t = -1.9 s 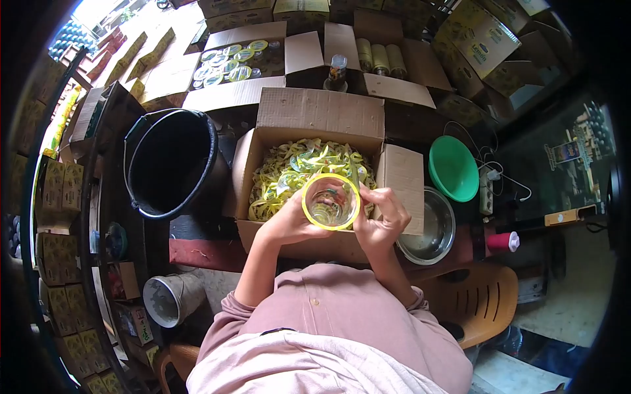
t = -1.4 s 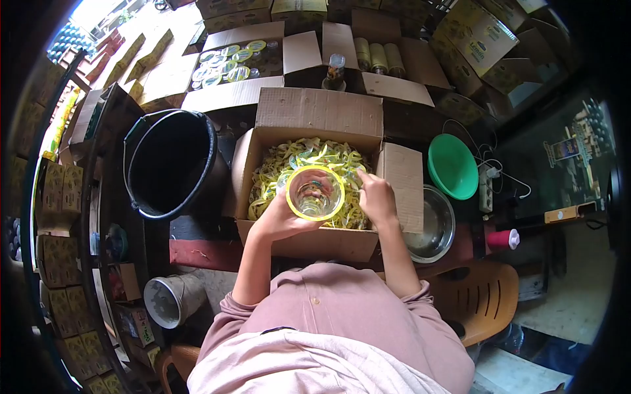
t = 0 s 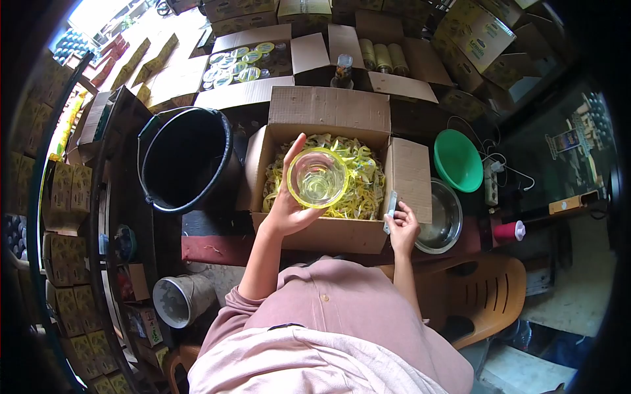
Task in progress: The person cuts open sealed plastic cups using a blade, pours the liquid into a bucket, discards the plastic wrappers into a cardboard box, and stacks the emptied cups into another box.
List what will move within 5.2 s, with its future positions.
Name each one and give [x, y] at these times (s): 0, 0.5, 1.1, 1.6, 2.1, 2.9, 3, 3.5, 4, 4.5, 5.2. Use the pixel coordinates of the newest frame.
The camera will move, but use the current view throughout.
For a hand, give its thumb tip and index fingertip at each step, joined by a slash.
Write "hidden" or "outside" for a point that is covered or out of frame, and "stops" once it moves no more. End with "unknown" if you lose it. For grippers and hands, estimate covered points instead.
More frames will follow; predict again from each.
clear plastic cup with yellow rim: [317, 178] [239, 172] [196, 156] [190, 148] [267, 90] [345, 68] stops
clear plastic cup with yellow rim: [264, 73] [264, 73] [264, 73] [264, 73] [264, 73] [264, 73] [264, 73] [267, 75] [267, 46] [204, 173] [179, 166]
left hand: [332, 201]/[304, 136] [256, 190]/[228, 148] [174, 164]/[187, 148] [151, 190]/[191, 175] [162, 173]/[158, 165] [170, 169]/[167, 163] [174, 172]/[164, 164] [176, 174]/[160, 166] [168, 174]/[157, 169] [180, 167]/[209, 153] [184, 162]/[178, 152]
right hand: [386, 216]/[399, 202] [388, 217]/[410, 207] [297, 179]/[316, 158] [195, 163]/[193, 146] [272, 89]/[286, 74] [339, 63]/[343, 53] [325, 55]/[328, 42] [263, 80]/[263, 73] [270, 52]/[278, 42] [221, 213]/[226, 210] [396, 221]/[405, 222]

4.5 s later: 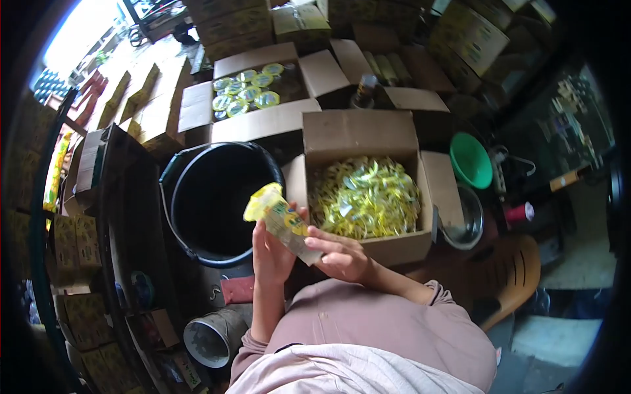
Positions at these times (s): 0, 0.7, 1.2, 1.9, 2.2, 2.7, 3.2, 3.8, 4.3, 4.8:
clear plastic cup with yellow rim: [283, 223] [227, 214] [228, 210] [228, 213] [229, 214] [227, 212] [224, 207] [225, 212] stops
flat metal blade: [435, 224] [436, 221] [393, 194] [230, 210] [236, 209] [246, 208] [253, 185] [231, 209] stops
left hand: [253, 220]/[280, 199] [236, 209]/[223, 198] [250, 213]/[226, 200] [250, 216]/[227, 198] [253, 218]/[229, 198] [250, 215]/[223, 198] [243, 211]/[223, 200] [248, 212]/[212, 206] stops
right hand: [313, 262]/[326, 259] [435, 228]/[441, 227] [390, 211]/[392, 200] [259, 220]/[239, 214] [261, 219]/[241, 214] [281, 211]/[257, 209] [280, 194]/[267, 186] [249, 222]/[238, 211] [244, 226]/[232, 215] [249, 228]/[237, 218]

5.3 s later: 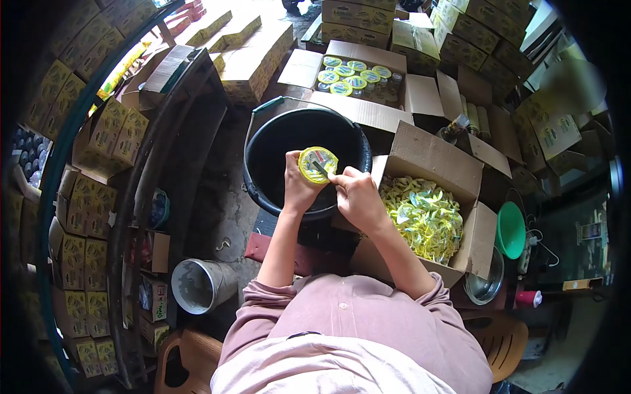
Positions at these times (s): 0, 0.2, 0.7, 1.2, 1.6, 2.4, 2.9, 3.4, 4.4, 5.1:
clear plastic cup with yellow rim: [317, 165] [315, 165] [311, 171] [299, 182] [289, 160] [295, 191] [307, 192] [308, 190] [420, 197] [482, 224]
flat metal blade: [322, 170] [325, 173] [387, 207] [418, 240] [424, 244] [471, 247] [498, 255] [501, 252] [496, 240] [500, 220]
left hand: [335, 175]/[306, 155] [332, 174]/[305, 156] [323, 175]/[307, 157] [312, 182]/[317, 165] [311, 169]/[311, 163] [298, 205]/[287, 187] [310, 206]/[292, 189] [316, 207]/[292, 193] [425, 185]/[417, 176] [475, 243]/[482, 203]
right hand: [341, 189]/[331, 178] [344, 194]/[334, 183] [397, 224]/[396, 208] [422, 258]/[427, 244] [428, 261]/[432, 249] [465, 266]/[474, 256] [492, 272]/[498, 259] [494, 265]/[500, 256] [489, 250]/[494, 245] [507, 229]/[509, 224]

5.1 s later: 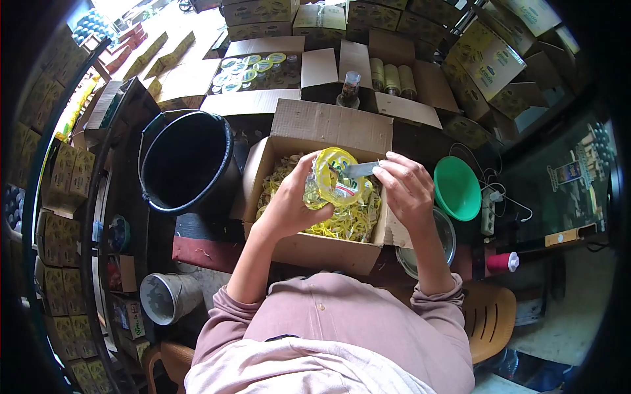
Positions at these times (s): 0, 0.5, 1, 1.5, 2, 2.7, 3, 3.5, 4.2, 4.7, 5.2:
clear plastic cup with yellow rim: [333, 179] [337, 183] [343, 195] [351, 190] [352, 194] [347, 196] [345, 181] [343, 187] [347, 189] [349, 188] [353, 188]
flat metal blade: [363, 169] [359, 176] [360, 190] [370, 188] [366, 190] [364, 180] [372, 182] [363, 183] [370, 172] [368, 185] [366, 179]
left hand: [331, 206]/[322, 154] [344, 209]/[326, 161] [352, 228]/[353, 179] [353, 218]/[336, 163] [354, 225]/[336, 164] [342, 232]/[353, 194] [346, 213]/[345, 165] [347, 213]/[339, 163] [349, 219]/[345, 170] [349, 214]/[340, 168] [357, 217]/[349, 169]
right hand: [384, 179]/[379, 171] [376, 184]/[373, 177] [373, 187]/[372, 183] [395, 191]/[394, 172] [390, 189]/[392, 173] [380, 178]/[393, 147] [397, 179]/[401, 159] [387, 185]/[384, 165] [391, 177]/[405, 141] [390, 187]/[388, 164] [388, 180]/[391, 151]

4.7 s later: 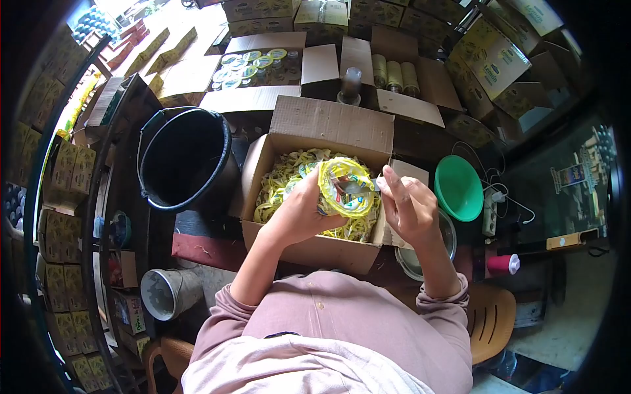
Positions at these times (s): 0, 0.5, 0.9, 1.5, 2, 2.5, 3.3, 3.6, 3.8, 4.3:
clear plastic cup with yellow rim: [345, 189] [349, 189] [349, 190] [349, 195] [338, 185] [343, 188] [347, 190] [347, 201] [346, 206] [351, 179]
flat metal blade: [364, 186] [362, 180] [365, 186] [364, 184] [371, 181] [360, 188] [362, 185] [357, 192] [359, 192] [362, 171]
left hand: [345, 215]/[336, 168] [353, 218]/[346, 169] [351, 217]/[339, 166] [349, 224]/[351, 183] [341, 215]/[340, 181] [345, 215]/[335, 173] [350, 220]/[346, 179] [347, 230]/[357, 196] [339, 239]/[355, 218] [353, 207]/[356, 157]
right hand: [388, 188]/[385, 165] [386, 182]/[388, 152] [388, 190]/[389, 162] [382, 184]/[389, 157] [397, 194]/[393, 180] [386, 200]/[380, 188] [385, 195]/[383, 185] [380, 199]/[380, 193] [379, 196]/[381, 191] [383, 179]/[384, 170]

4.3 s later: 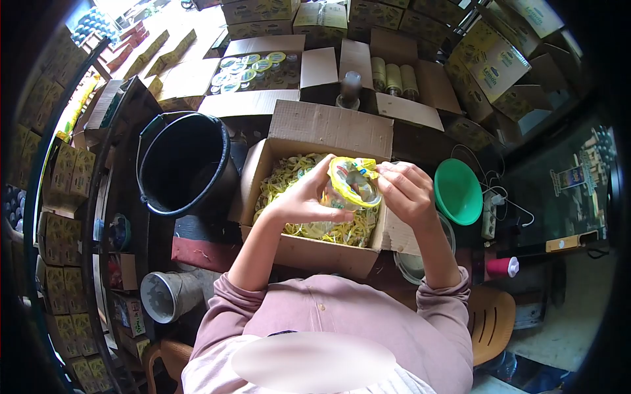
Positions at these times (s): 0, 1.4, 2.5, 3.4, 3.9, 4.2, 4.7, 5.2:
clear plastic cup with yellow rim: [349, 187] [338, 179] [342, 194] [342, 196] [334, 189] [334, 191] [340, 197] [336, 206]
flat metal blade: [361, 178] [363, 173] [354, 182] [367, 175] [355, 187] [350, 191] [348, 197] [352, 198]
left hand: [351, 216]/[354, 164] [347, 208]/[340, 168] [345, 225]/[336, 168] [347, 229]/[350, 184] [335, 218]/[334, 172] [337, 221]/[330, 170] [343, 228]/[343, 186] [340, 234]/[355, 185]
right hand: [381, 187]/[382, 178] [389, 181]/[380, 173] [373, 183]/[371, 180] [374, 174]/[374, 170] [378, 197]/[375, 187] [372, 199]/[368, 190] [367, 197]/[364, 190] [367, 196]/[365, 190]

